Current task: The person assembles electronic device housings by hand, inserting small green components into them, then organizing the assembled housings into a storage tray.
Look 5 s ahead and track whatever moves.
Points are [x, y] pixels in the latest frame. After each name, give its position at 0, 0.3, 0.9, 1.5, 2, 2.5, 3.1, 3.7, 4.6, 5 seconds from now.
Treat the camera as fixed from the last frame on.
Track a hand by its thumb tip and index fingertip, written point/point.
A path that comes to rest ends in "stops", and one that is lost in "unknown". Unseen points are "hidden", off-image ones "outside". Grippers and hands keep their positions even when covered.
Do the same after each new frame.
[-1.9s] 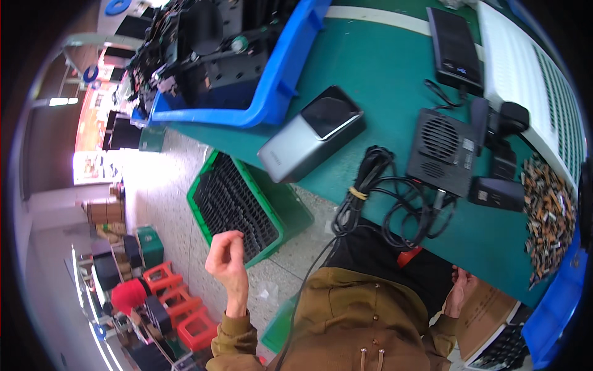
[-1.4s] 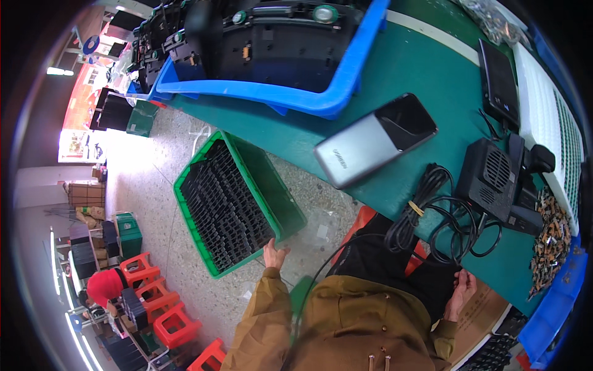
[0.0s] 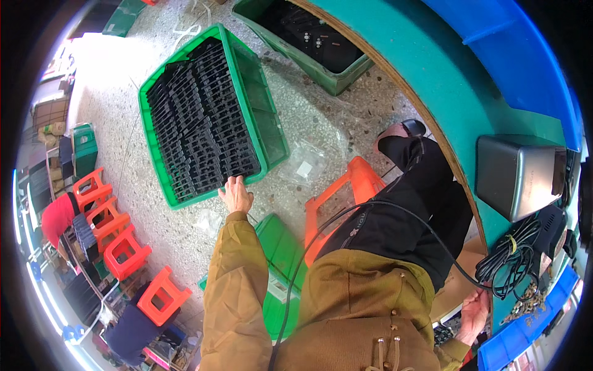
left hand: [248, 196]/[239, 180] [256, 185]/[249, 175] [254, 178]/[255, 177] [262, 177]/[257, 167] [225, 179]/[231, 182] [238, 178]/[239, 179] [266, 181]/[271, 183] [226, 189]/[219, 176] [235, 193]/[231, 168] [236, 194]/[233, 159]
right hand: [484, 295]/[486, 284] [489, 318]/[493, 311] [500, 324]/[498, 314] [502, 322]/[501, 314] [503, 320]/[501, 312] [502, 322]/[500, 315] [512, 327]/[511, 320] stops

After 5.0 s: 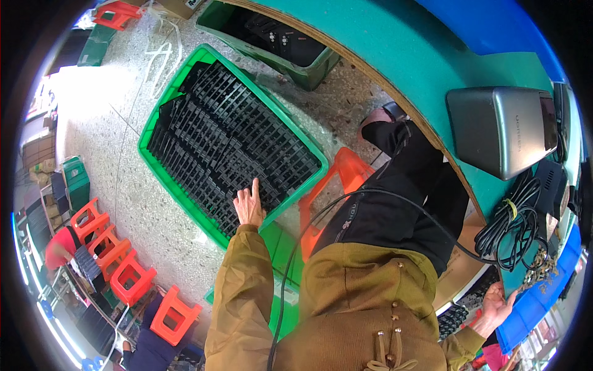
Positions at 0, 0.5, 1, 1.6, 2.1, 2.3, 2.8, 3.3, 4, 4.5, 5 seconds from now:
stack of black plastic housings: [263, 196] [257, 198] [211, 211] hidden hidden hidden hidden hidden hidden hidden hidden
left hand: [260, 211]/[253, 179] [250, 217]/[241, 186] [202, 237]/[185, 213] unknown
right hand: [515, 291]/[513, 282] [513, 291]/[511, 281] [504, 282]/[502, 270] [501, 285]/[499, 268] [494, 286]/[492, 271] [487, 285]/[484, 271] [476, 282]/[473, 270] [480, 283]/[475, 271] [479, 288]/[472, 275] [483, 289]/[476, 277] [476, 291]/[469, 278]

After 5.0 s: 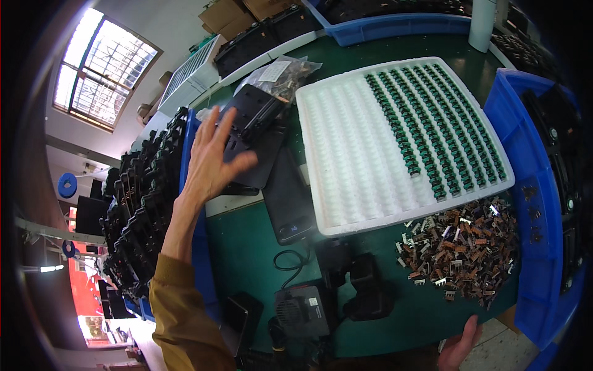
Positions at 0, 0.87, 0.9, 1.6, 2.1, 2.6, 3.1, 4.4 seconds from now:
stack of black plastic housings: [254, 134] [245, 125] [247, 125] [252, 128] [236, 146] stops
left hand: [246, 158]/[231, 112] [245, 156]/[237, 117] [247, 155]/[238, 116] [247, 149]/[249, 120] [135, 306]/[107, 284] outside [316, 363]/[288, 357] [304, 364]/[288, 352]
right hand: [474, 319]/[473, 304] [477, 318]/[476, 300] [477, 318]/[475, 300] [479, 316]/[478, 298] [494, 293]/[482, 280] [507, 272]/[494, 268] [517, 267]/[504, 259] [522, 266]/[512, 256]

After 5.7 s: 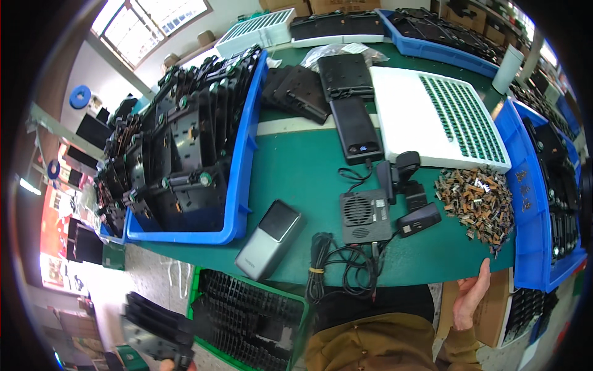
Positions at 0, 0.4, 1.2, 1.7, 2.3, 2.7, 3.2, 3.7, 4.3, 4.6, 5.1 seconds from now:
stack of black plastic housings: [158, 328] [187, 155] [285, 136] [280, 144] [282, 150] [290, 145] [298, 149] [311, 141] [295, 141] [299, 141] [294, 159]
left hand: [163, 361]/[153, 337] [129, 228]/[133, 217] [266, 143]/[259, 148] [259, 151]/[257, 154] [260, 154]/[238, 132] [263, 152]/[280, 129] [256, 143]/[258, 119] [314, 190]/[341, 173] [295, 165]/[316, 149] [301, 168]/[323, 150] [144, 243]/[106, 211]
right hand: [489, 262]/[482, 251] [484, 264]/[481, 251] [478, 270]/[476, 258] [477, 273]/[476, 260] [480, 271]/[478, 260] [479, 272]/[475, 262] [480, 272]/[478, 260] [483, 269]/[478, 258] [483, 268]/[478, 258] [485, 268]/[479, 257] [489, 265]/[478, 257]

